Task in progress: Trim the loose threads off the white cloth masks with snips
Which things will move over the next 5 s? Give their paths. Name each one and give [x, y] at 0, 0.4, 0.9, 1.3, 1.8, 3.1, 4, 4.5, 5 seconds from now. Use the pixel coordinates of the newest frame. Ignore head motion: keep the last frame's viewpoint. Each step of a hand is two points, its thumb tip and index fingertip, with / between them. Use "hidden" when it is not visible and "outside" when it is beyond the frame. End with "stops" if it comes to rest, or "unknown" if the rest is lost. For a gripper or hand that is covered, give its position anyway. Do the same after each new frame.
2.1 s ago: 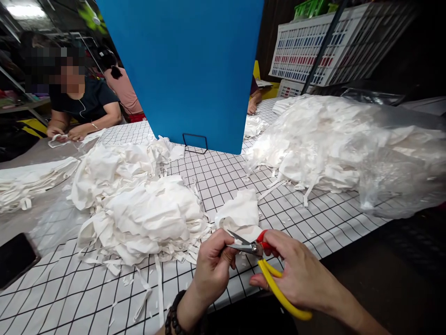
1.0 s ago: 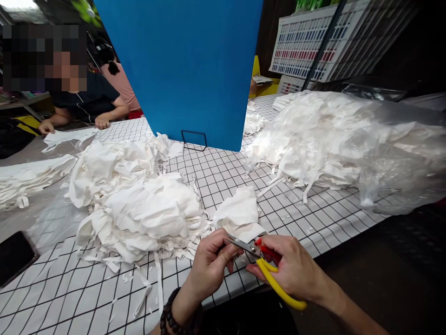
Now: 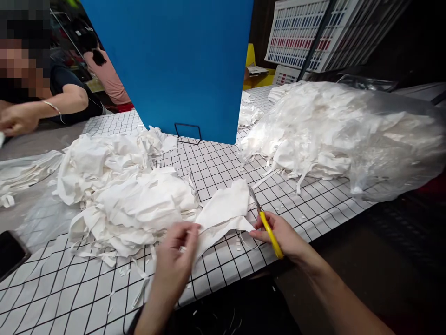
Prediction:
red and yellow scissors: [264, 220] [264, 232] [252, 231] [250, 231] [267, 238] [262, 248] [287, 208] [280, 204] [274, 201]
white cloth mask: [223, 212] [220, 217] [217, 220] [215, 218] [214, 219] [215, 220] hidden hidden hidden
white cloth mask: hidden hidden hidden hidden hidden hidden hidden [281, 161] [234, 209]
left hand: [201, 230]/[199, 228] [249, 234]/[251, 239] [240, 239]/[245, 245] [235, 236]/[238, 241] [231, 230]/[236, 235] [238, 238]/[242, 247] [269, 176]/[273, 170] [274, 145]/[274, 153] [224, 162]/[224, 165]
right hand: [249, 235]/[256, 227] [245, 244]/[256, 236] [240, 235]/[244, 223] [236, 234]/[239, 225] [256, 249]/[263, 234] [255, 254]/[266, 250] [272, 203]/[279, 212] unknown

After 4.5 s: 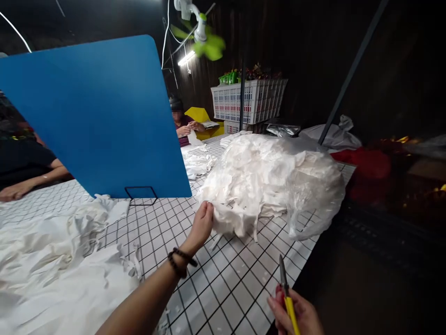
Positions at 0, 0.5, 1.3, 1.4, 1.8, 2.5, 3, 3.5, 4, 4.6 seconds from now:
red and yellow scissors: [232, 274] [225, 271] [230, 215] [213, 246] outside outside outside outside stops
white cloth mask: [224, 218] [166, 315] [186, 281] [184, 292] [167, 319] [166, 320] [164, 313] [168, 315] stops
left hand: [213, 204]/[218, 210] [153, 246]/[157, 246] [163, 273]/[155, 298] [169, 298]/[164, 319] outside outside outside outside outside outside

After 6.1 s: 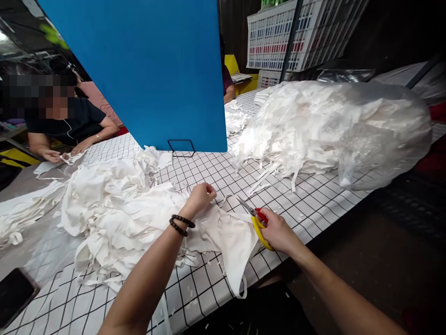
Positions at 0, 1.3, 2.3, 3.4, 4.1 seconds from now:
red and yellow scissors: [257, 221] [258, 220] [238, 230] [250, 253] [250, 253]
white cloth mask: [231, 239] [229, 228] [242, 213] [237, 217] [238, 217]
left hand: [217, 194]/[216, 195] [204, 255]/[199, 259] [220, 239]/[223, 245] [226, 246]/[232, 252] [227, 248]/[232, 257]
right hand: [253, 224]/[252, 217] [260, 222]/[260, 210] [231, 230]/[233, 223] [248, 259]/[255, 247] [246, 260]/[261, 254]

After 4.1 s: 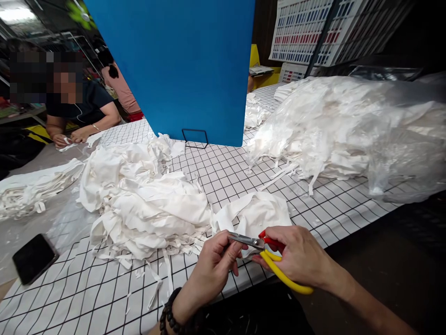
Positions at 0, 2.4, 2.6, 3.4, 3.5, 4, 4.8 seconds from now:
red and yellow scissors: [267, 252] hidden [303, 210] stops
large bundle of white masks: [153, 214] [236, 119] [286, 122] [260, 71] [254, 92] [254, 92] hidden
small bundle of white masks: hidden hidden hidden hidden hidden [274, 144] [263, 164]
left hand: [241, 243]/[244, 253] [251, 152]/[229, 117] [297, 136]/[282, 104] [248, 135]/[253, 131] [241, 150]/[245, 148] [269, 121]/[270, 130] unknown

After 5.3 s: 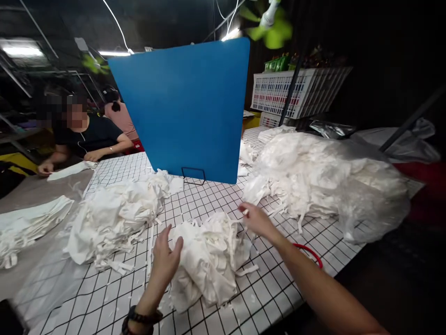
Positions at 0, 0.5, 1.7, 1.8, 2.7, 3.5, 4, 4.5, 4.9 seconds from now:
red and yellow scissors: [305, 257] hidden [311, 266] [309, 265] [280, 259] [282, 263] [291, 258] [270, 227] [278, 234]
white cloth mask: hidden [246, 216] [268, 213] [268, 212] [262, 217] [262, 219] [263, 220] [245, 225] [251, 227]
left hand: [182, 236]/[175, 225] [241, 227]/[243, 215] [264, 233]/[270, 238] [264, 232]/[269, 237] [259, 239]/[262, 250] [262, 242]/[266, 251] [260, 238]/[263, 249] [225, 224]/[225, 231] [265, 250]/[274, 267]
right hand: [241, 221]/[238, 211] [245, 211]/[246, 208] [329, 283]/[327, 276] unknown

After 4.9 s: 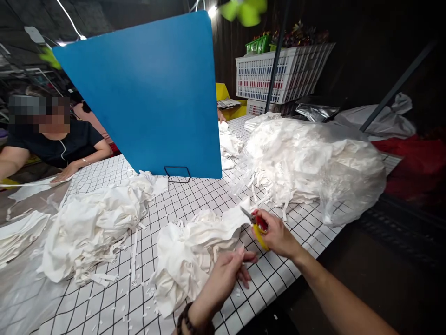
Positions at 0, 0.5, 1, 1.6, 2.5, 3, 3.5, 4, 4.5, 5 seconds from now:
red and yellow scissors: [257, 227] [270, 251] [258, 236] [265, 255] [264, 256] [263, 256] [277, 240] [242, 241] [238, 211] [254, 246]
white cloth mask: [230, 223] [237, 223] [235, 226] [236, 230] [237, 228] [236, 229] [189, 215] [86, 223] hidden hidden
left hand: [241, 247]/[251, 262] [239, 239]/[242, 244] [238, 240]/[242, 245] [238, 242]/[243, 247] [240, 245]/[245, 252] [239, 245]/[244, 251] [152, 194]/[157, 196] [80, 211]/[76, 221] [186, 243]/[194, 255] [210, 261]/[218, 264]
right hand: [253, 229]/[252, 223] [257, 249]/[256, 243] [245, 239]/[249, 236] [259, 263]/[266, 252] [254, 262]/[264, 257] [256, 260]/[265, 257] [264, 243]/[274, 247] [231, 246]/[237, 243] [222, 218]/[229, 217] [233, 258]/[235, 253]

